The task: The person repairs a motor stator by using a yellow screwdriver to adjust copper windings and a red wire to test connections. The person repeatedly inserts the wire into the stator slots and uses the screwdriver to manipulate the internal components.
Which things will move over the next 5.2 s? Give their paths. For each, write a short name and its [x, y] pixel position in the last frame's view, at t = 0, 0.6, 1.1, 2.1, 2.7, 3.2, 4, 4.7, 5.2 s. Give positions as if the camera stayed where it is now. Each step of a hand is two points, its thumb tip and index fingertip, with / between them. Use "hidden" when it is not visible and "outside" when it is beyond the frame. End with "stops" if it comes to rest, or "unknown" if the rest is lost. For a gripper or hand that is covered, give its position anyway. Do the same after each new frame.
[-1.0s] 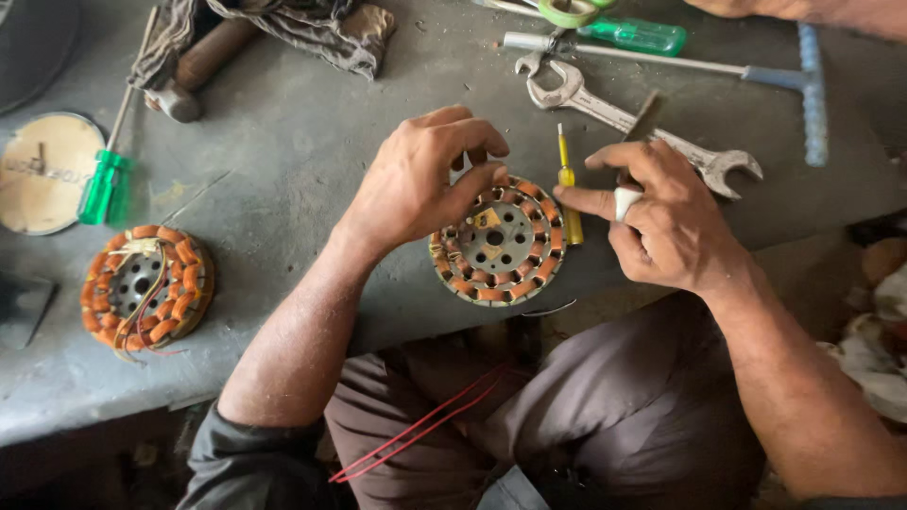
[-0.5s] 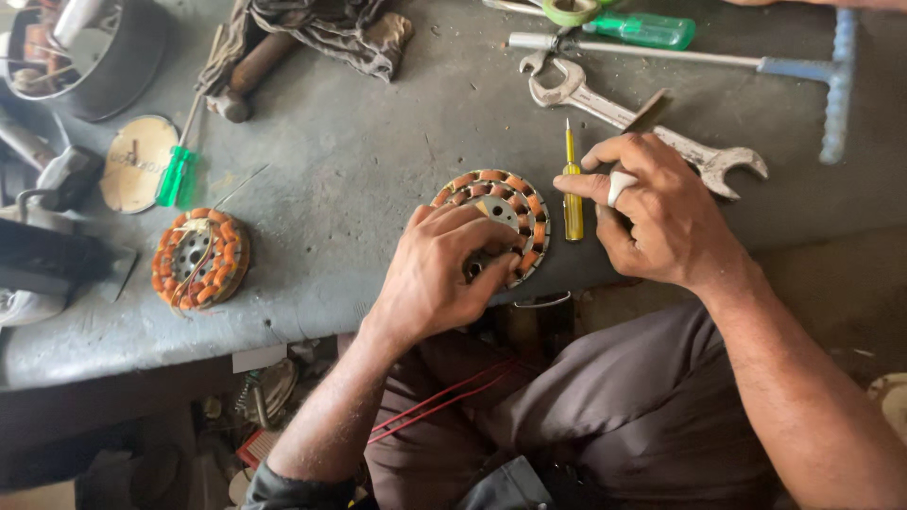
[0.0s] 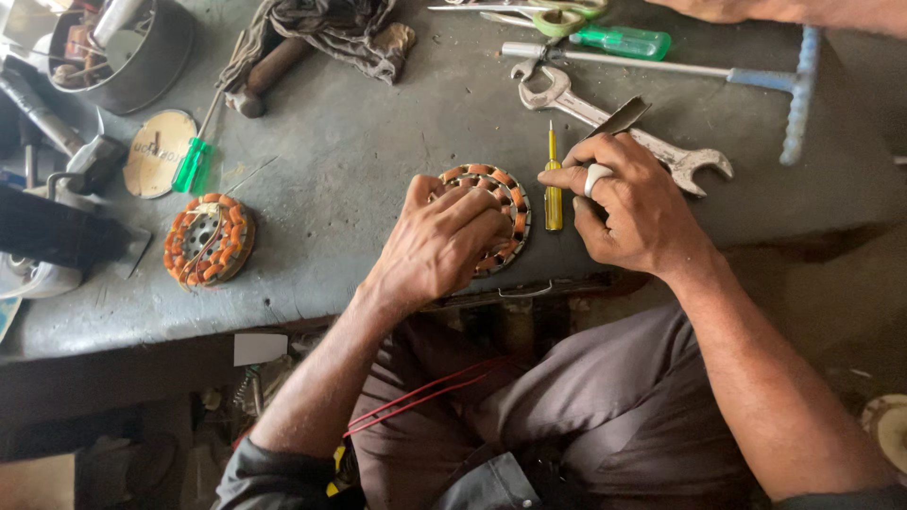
round motor stator with copper windings: [478, 218] [479, 212] [493, 211] [455, 192] [445, 197] stops
yellow screwdriver: [553, 184] [553, 184] [576, 179] [613, 138] [613, 176] [534, 248] [546, 223] [542, 221] [534, 224]
flat dark metal strip: [619, 119] [625, 120] [613, 110] [596, 120] stops
left hand: [497, 245]/[502, 230] [513, 286]/[451, 161] [493, 293]/[467, 190] [456, 259]/[424, 166] [453, 257]/[404, 198] [452, 263]/[396, 203] [451, 257]/[396, 204] stops
right hand: [584, 201]/[546, 179] [584, 220]/[544, 195] [584, 206]/[555, 181] [586, 146]/[605, 131] [585, 188]/[619, 159] [514, 261]/[511, 232] [506, 239]/[553, 196] [504, 236]/[550, 193] [493, 238]/[532, 201]

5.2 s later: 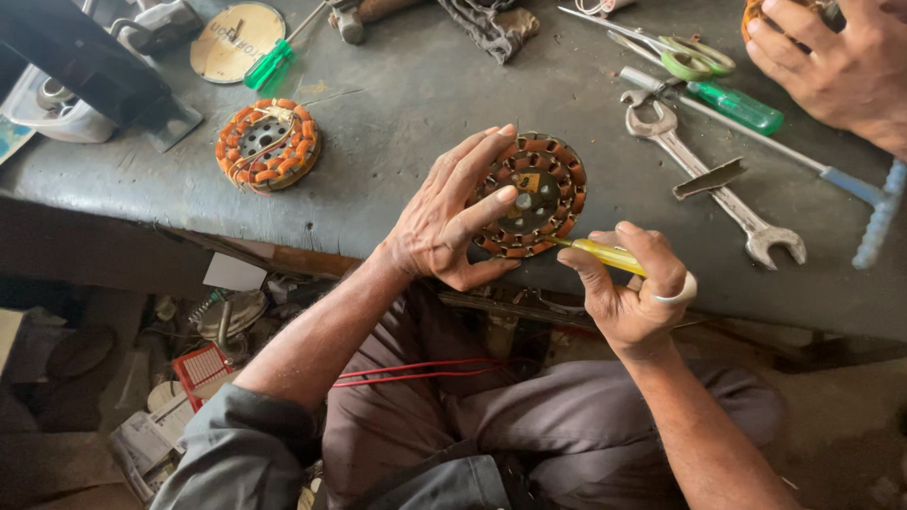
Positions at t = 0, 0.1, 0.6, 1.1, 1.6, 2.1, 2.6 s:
yellow screwdriver: [605, 254] [605, 254] [611, 251] [598, 251] [601, 252] [602, 247] [573, 267]
right hand: [567, 253]/[631, 229] [564, 252]/[628, 230] [574, 250]/[639, 227] [562, 251]/[614, 230] [574, 252]/[624, 234] [565, 249]/[623, 225] [539, 265]/[553, 260]

